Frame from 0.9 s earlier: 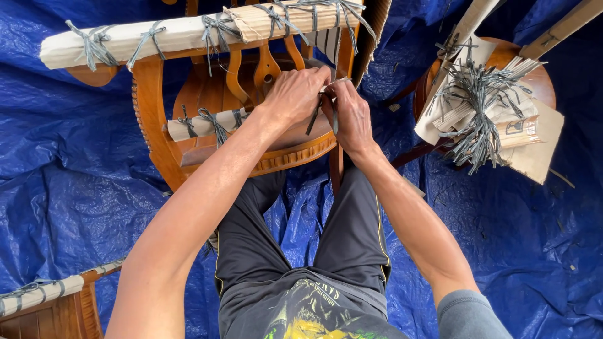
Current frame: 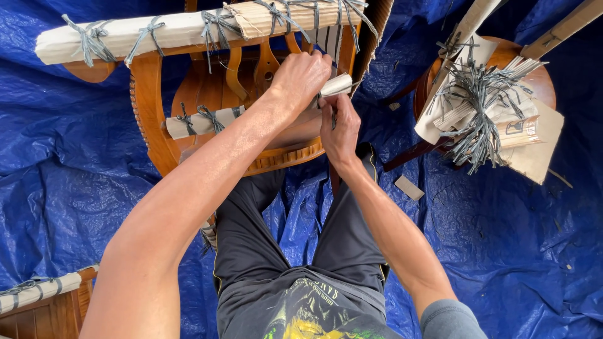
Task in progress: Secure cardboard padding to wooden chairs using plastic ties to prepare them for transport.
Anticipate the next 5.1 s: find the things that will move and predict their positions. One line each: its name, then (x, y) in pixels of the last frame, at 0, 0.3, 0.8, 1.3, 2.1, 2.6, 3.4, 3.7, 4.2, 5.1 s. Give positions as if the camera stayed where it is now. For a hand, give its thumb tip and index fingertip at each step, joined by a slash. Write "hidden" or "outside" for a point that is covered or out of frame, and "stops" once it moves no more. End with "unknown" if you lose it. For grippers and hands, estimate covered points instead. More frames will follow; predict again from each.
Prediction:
left hand: (305, 82)/(312, 66) (307, 76)/(317, 68) (313, 61)/(317, 53) (302, 60)/(306, 58) (304, 60)/(309, 54) (310, 68)/(309, 58) (337, 68)/(329, 70) (337, 70)/(330, 68) (301, 91)/(305, 85) (316, 88)/(312, 83)
right hand: (323, 101)/(326, 102) (316, 117)/(321, 122) (317, 118)/(318, 122) (319, 130)/(319, 132) (314, 113)/(316, 121) (310, 107)/(317, 106) (316, 106)/(314, 109) (323, 108)/(322, 112) (322, 105)/(318, 119) (337, 92)/(326, 91)

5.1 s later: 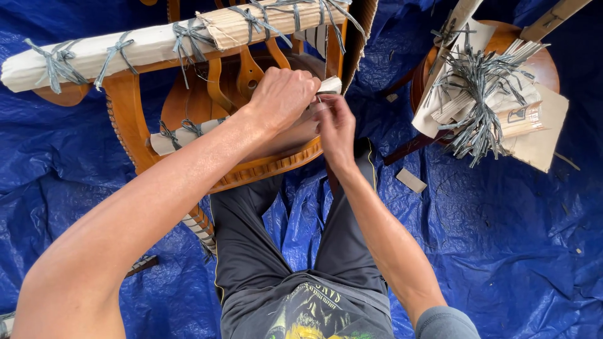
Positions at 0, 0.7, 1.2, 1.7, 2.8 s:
grey plastic tie: (318, 97) (322, 83) (330, 74) (328, 84) (309, 97)
left hand: (308, 95)/(304, 90) (288, 103)/(285, 97) (325, 85)/(323, 62) (300, 102)/(299, 97) (301, 99)/(302, 96)
right hand: (329, 98)/(319, 97) (316, 91)/(316, 94) (311, 94)/(308, 99) (315, 89)/(311, 97) (314, 98)/(313, 94)

